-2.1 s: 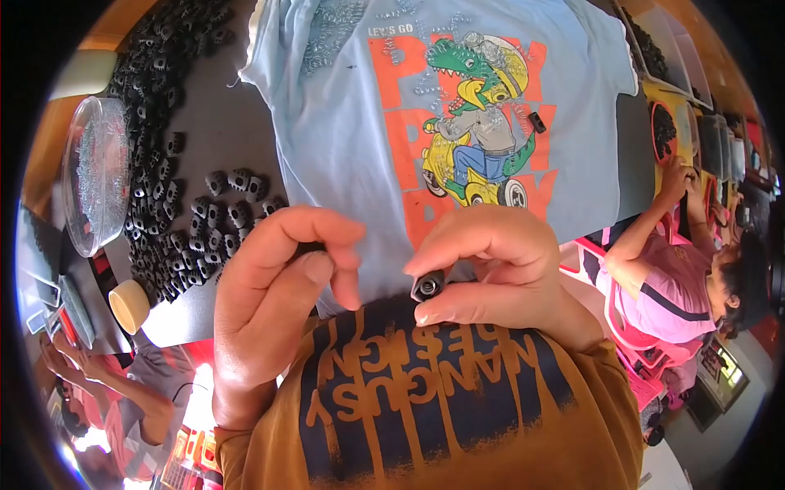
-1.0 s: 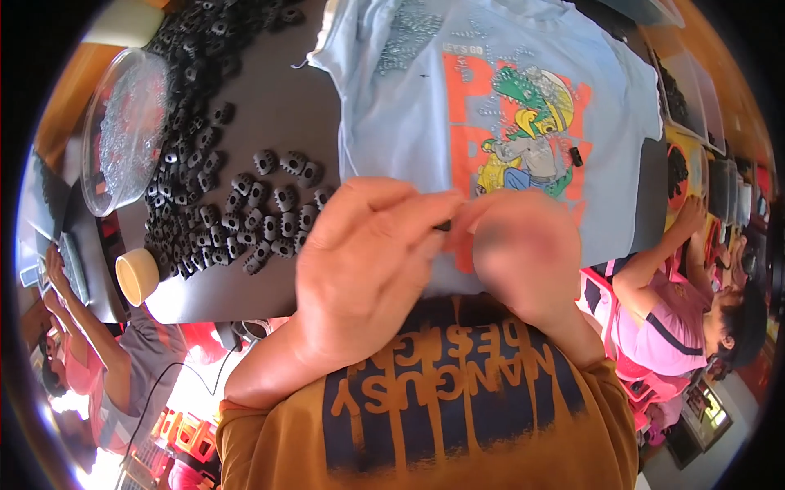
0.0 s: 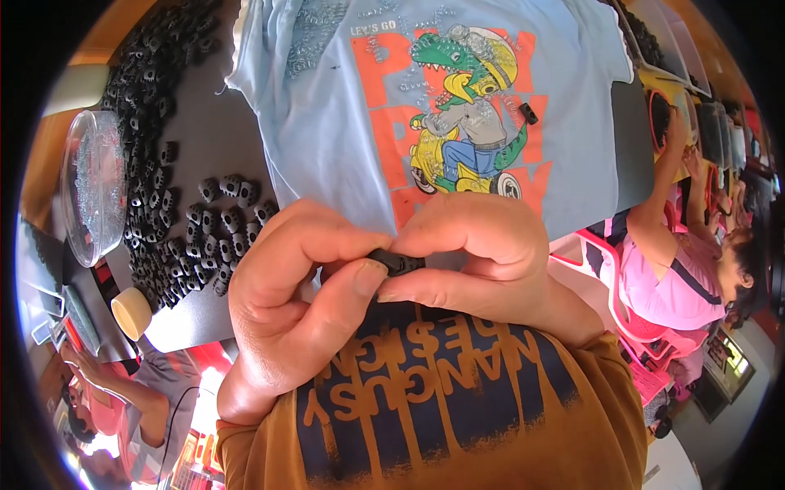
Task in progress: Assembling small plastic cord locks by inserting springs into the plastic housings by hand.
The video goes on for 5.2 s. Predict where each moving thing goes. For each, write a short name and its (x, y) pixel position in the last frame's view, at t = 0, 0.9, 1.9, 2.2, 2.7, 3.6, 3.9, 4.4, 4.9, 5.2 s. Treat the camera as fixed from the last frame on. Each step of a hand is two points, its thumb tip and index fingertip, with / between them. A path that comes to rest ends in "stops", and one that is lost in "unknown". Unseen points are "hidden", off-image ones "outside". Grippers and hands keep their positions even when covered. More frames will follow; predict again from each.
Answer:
black plastic cord lock housing: (406, 263) (398, 258) (395, 182) hidden hidden hidden hidden hidden hidden hidden
black plastic cord lock plunger: (381, 258) (382, 254) (373, 177) hidden hidden hidden hidden hidden hidden hidden
black plastic cord lock housing: hidden hidden hidden hidden hidden (337, 282) (382, 276) (394, 301) (422, 244) (416, 246)
small metal coil spring: hidden hidden hidden hidden hidden hidden hidden hidden (407, 198) (398, 250)
left hand: (372, 272)/(373, 248) (362, 263)/(371, 239) (370, 268)/(345, 198) (347, 266)/(344, 231) (297, 266)/(291, 233) (328, 299)/(322, 260) (358, 279)/(347, 236) (432, 156)/(440, 138) (387, 171)/(397, 157) (366, 262)/(381, 241)
right hand: (388, 298)/(396, 255) (401, 281)/(391, 249) (399, 206)/(379, 169) unknown

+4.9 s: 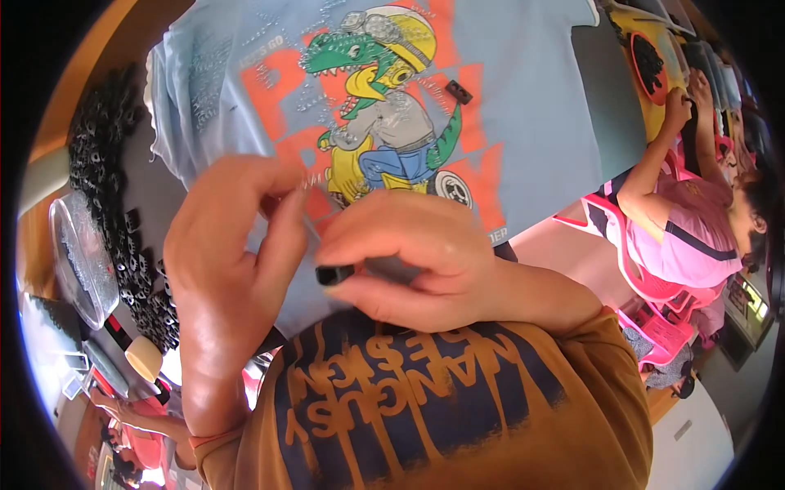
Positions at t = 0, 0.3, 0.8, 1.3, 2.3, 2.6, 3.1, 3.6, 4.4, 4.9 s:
black plastic cord lock housing: (334, 273) (328, 277) hidden hidden (316, 278) stops
small metal coil spring: (312, 228) (306, 287) hidden hidden (315, 279) stops
left hand: (288, 204)/(286, 192) (285, 301)/(280, 288) (295, 312)/(291, 298) (290, 336)/(271, 310) (243, 309)/(233, 294) (221, 319)/(190, 303) (203, 313)/(167, 299) (184, 335)/(173, 329) (167, 308)/(158, 303) (163, 300)/(155, 300)
right hand: (348, 289)/(330, 263) (337, 286)/(319, 264) (337, 298)/(310, 277) (322, 305)/(301, 281) (325, 292)/(300, 272) stops

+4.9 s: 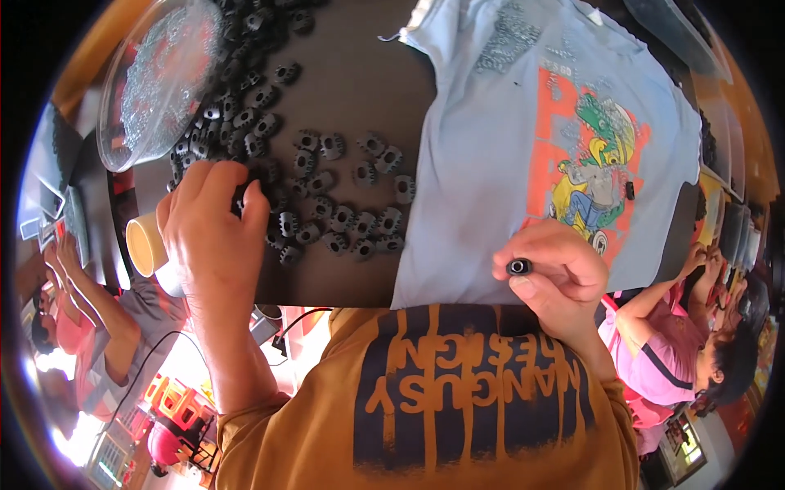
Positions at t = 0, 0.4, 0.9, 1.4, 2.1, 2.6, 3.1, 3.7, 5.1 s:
black plastic cord lock housing: (519, 267) (524, 268) (516, 272) (517, 278) (517, 277) (506, 273) (540, 253) hidden hidden
black plastic cord lock plunger: hidden (258, 170) (457, 271) (509, 277) (502, 272) (501, 272) (533, 255) hidden hidden
left hand: (248, 188)/(238, 180) (245, 189)/(239, 180) (420, 284)/(451, 264) (471, 287)/(506, 268) (487, 279)/(491, 250) (475, 275)/(501, 265) (499, 268)/(556, 221) (499, 269)/(544, 234) (534, 280)/(540, 239)
right hand: (509, 280)/(517, 254) (514, 284)/(523, 259) (511, 288)/(517, 263) (514, 294)/(518, 270) (513, 296)/(520, 272) (502, 288)/(516, 267) (544, 268)/(536, 252) (521, 276)/(522, 266) (597, 249)/(566, 200)

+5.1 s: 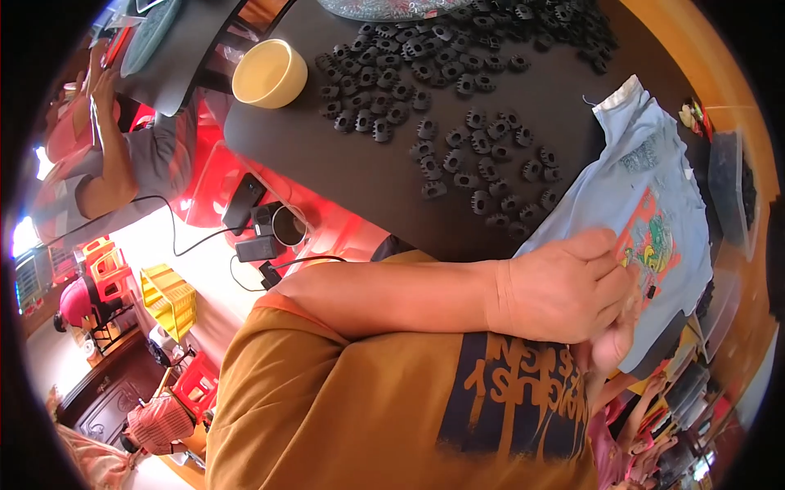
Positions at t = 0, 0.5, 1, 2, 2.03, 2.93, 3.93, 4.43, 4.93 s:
left hand: (596, 308)/(613, 281) (563, 297)/(595, 278) (561, 269)/(600, 261) (504, 250)/(533, 240) (499, 255)/(525, 243) (485, 231)/(516, 194) (379, 148)/(376, 107) (332, 144)/(337, 120) (297, 114)/(301, 89)
right hand: (630, 311)/(625, 270) (584, 295)/(585, 287) (738, 248)/(734, 238) (537, 315)/(546, 305) (533, 309)/(543, 301) (529, 267)/(532, 240) (529, 256)/(530, 238) stops

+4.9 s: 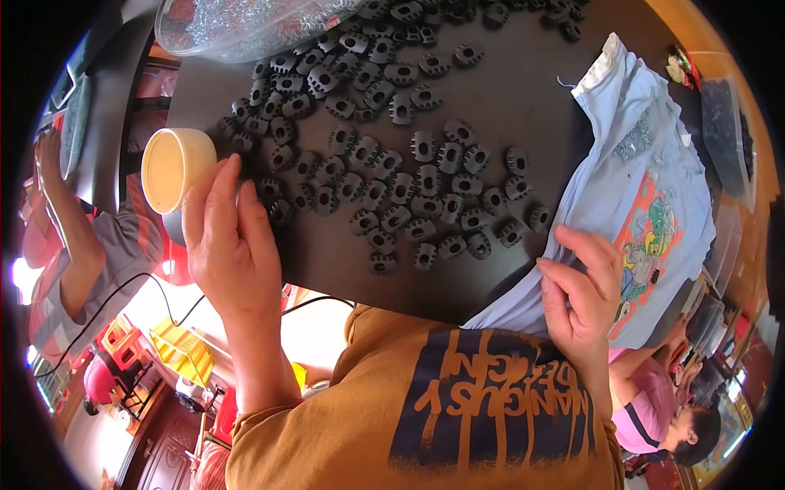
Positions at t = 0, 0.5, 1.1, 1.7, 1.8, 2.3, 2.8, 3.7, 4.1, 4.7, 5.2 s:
black plastic cord lock housing: hidden hidden (408, 269) (569, 336) (584, 342) (584, 358) (617, 329) (633, 309) (639, 317) (639, 294) (640, 323)
small metal coil spring: hidden hidden hidden hidden hidden hidden (642, 302) (643, 309) (642, 310) (633, 316) (635, 320)
small metal coil spring: hidden hidden hidden hidden hidden hidden (637, 314) (640, 318) (637, 316) (633, 281) hidden
left hand: (240, 190)/(233, 159) (239, 199)/(229, 167) (407, 289)/(388, 239) (531, 334)/(582, 329) (549, 330)/(587, 324) (623, 252)/(641, 257) (653, 297)/(644, 281) (645, 313)/(643, 297) (644, 311)/(644, 298) (648, 307)/(625, 300) (637, 317)/(633, 306)
right hand: (548, 276)/(548, 263) (547, 276)/(548, 264) (560, 316)/(565, 300) (569, 358)/(583, 334) (574, 357)/(591, 338) (577, 369)/(589, 355) (608, 346)/(622, 321) (632, 317)/(623, 301) (637, 323)/(627, 314) (625, 299)/(643, 274) (657, 315)/(628, 315)

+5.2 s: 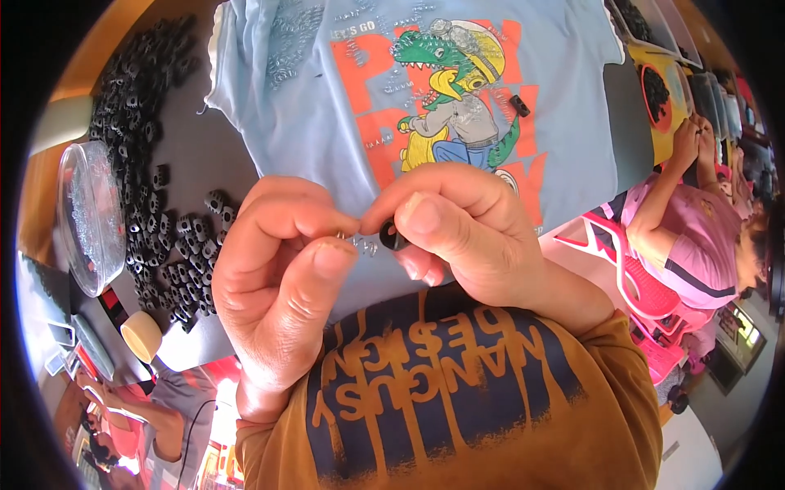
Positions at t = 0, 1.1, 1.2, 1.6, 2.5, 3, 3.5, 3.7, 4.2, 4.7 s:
black plastic cord lock housing: (392, 234) hidden hidden (329, 269) (330, 243) (314, 234) (314, 237) (317, 236) (326, 242) (327, 238)
small metal coil spring: (362, 244) hidden hidden (329, 269) (329, 244) (310, 236) (306, 238) (309, 236) hidden hidden
black plastic cord lock plunger: hidden hidden hidden hidden hidden (170, 225) (278, 249) (288, 239) (300, 242) (309, 237)
left hand: (338, 248)/(340, 232) (314, 295)/(309, 282) (308, 298)/(302, 284) (211, 278)/(180, 253) (143, 199)/(139, 191) (168, 232)/(156, 213) (255, 263)/(261, 228) (269, 248)/(270, 220) (288, 257)/(284, 233) (295, 252)/(291, 232)
right hand: (405, 203)/(376, 235) (348, 293)/(325, 280) (342, 294)/(321, 279) (337, 292)/(303, 265) (340, 261)/(312, 238) (322, 254)/(301, 229) (321, 254)/(304, 239) (322, 257)/(310, 243) (329, 260)/(310, 243) (329, 254)/(315, 243)

